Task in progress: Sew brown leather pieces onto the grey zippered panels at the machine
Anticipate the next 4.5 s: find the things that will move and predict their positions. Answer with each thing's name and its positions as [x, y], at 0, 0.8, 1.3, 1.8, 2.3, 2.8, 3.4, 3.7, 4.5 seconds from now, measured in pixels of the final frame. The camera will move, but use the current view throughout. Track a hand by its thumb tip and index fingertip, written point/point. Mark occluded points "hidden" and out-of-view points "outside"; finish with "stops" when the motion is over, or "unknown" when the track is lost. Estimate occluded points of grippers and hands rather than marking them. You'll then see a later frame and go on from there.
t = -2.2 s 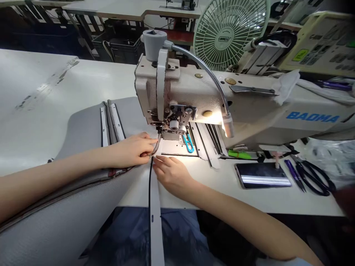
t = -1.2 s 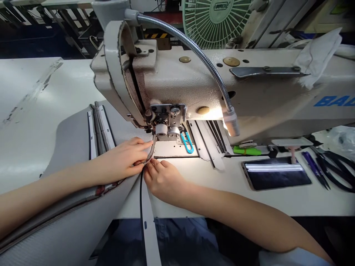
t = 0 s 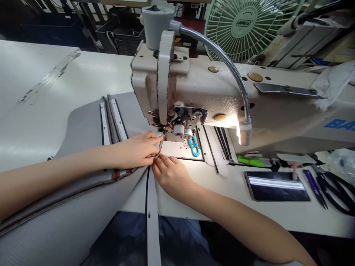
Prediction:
grey zippered panel with brown backing: [97, 174] [99, 173] [95, 164] [91, 156] [92, 153] [95, 151] [97, 145] [99, 142] [102, 133]
white strip with black edge: [153, 214] [152, 214] [144, 220] [146, 211] [149, 196] [151, 190] [154, 170] [150, 173] [159, 157]
right hand: [156, 169]/[153, 162] [156, 168]/[153, 161] [141, 186]/[131, 171] [151, 184]/[153, 165] [154, 171]/[156, 160] [148, 205]/[154, 169] [143, 204]/[151, 175] [143, 209]/[152, 171] [158, 178]/[156, 175]

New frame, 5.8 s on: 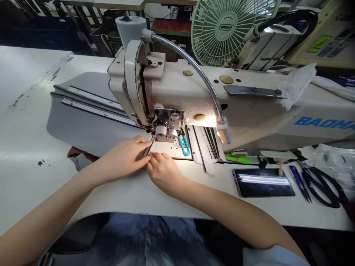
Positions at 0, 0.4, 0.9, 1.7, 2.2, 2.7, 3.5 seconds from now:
grey zippered panel with brown backing: [95, 124] [96, 122] [100, 112] [101, 102] [101, 102] [102, 100] [44, 190]
right hand: [150, 165]/[150, 166] [151, 163]/[150, 164] [157, 153]/[154, 151] [157, 149]/[151, 146] [155, 148]/[149, 148] [154, 147]/[148, 148] [131, 151]/[127, 150]

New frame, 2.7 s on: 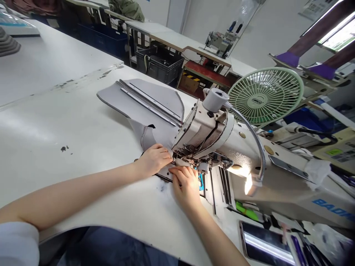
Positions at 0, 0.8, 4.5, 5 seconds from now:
grey zippered panel with brown backing: [147, 117] [70, 186] hidden hidden
left hand: [168, 160]/[172, 162] [84, 207]/[99, 195] unknown
right hand: [176, 174]/[169, 172] [155, 171]/[150, 168] unknown

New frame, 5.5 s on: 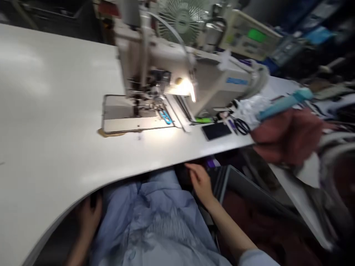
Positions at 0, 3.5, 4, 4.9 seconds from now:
brown leather piece: hidden outside [187, 209] [75, 173]
left hand: [103, 192]/[99, 186] [214, 191]/[217, 181] [181, 158]/[192, 146] outside/[11, 135]
right hand: [192, 171]/[185, 165] [291, 243]/[279, 220] [228, 204]/[220, 197] [88, 138]/[71, 128]

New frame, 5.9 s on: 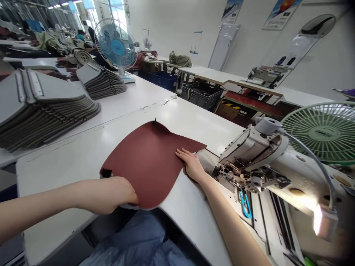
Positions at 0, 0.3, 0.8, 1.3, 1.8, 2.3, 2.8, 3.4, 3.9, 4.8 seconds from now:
brown leather piece: [149, 164] [152, 167] [148, 178] [158, 224] [175, 224] [175, 218] [177, 224] [180, 225] [178, 226] [180, 225]
grey zippered panel: [36, 85] [36, 85] [30, 91] [166, 163] [185, 162] [190, 161] [191, 163] [195, 164] stops
left hand: [115, 199]/[135, 213] [123, 153]/[134, 147] [77, 91]/[70, 91] [194, 175]/[200, 180] [194, 187]/[210, 186] [192, 185]/[210, 185] [196, 187]/[213, 186] [203, 190]/[216, 188] [202, 191]/[215, 190] [211, 184]/[209, 188]
right hand: [189, 164]/[176, 153] [184, 159]/[178, 149] [181, 158]/[178, 148] [188, 191]/[183, 183] [196, 211]/[188, 194] [197, 210]/[189, 193] [200, 209]/[193, 196] [203, 213]/[196, 197] [202, 215]/[195, 200] [208, 205]/[203, 192]

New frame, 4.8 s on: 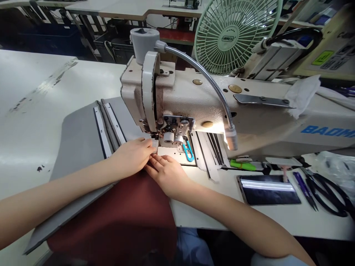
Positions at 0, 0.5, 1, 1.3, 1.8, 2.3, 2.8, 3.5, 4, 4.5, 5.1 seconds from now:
brown leather piece: [122, 222] [118, 216] [116, 221] [105, 218] [90, 214] [109, 197] [112, 196] [111, 196] [112, 194] [121, 185] [130, 187]
grey zippered panel: [92, 151] [93, 145] [87, 149] [83, 151] [85, 148] [87, 144] [89, 140] [90, 138] [89, 138] [93, 136] [97, 135]
left hand: [149, 152]/[152, 155] [120, 160]/[148, 151] unknown
right hand: [153, 174]/[146, 164] [159, 179]/[146, 161] [151, 189]/[140, 163] [144, 190]/[135, 169] [145, 176]/[141, 166] [136, 219]/[124, 203] [135, 215]/[127, 197] [135, 215]/[128, 196] [140, 213]/[133, 194] [145, 196]/[136, 186] [138, 206]/[126, 195]

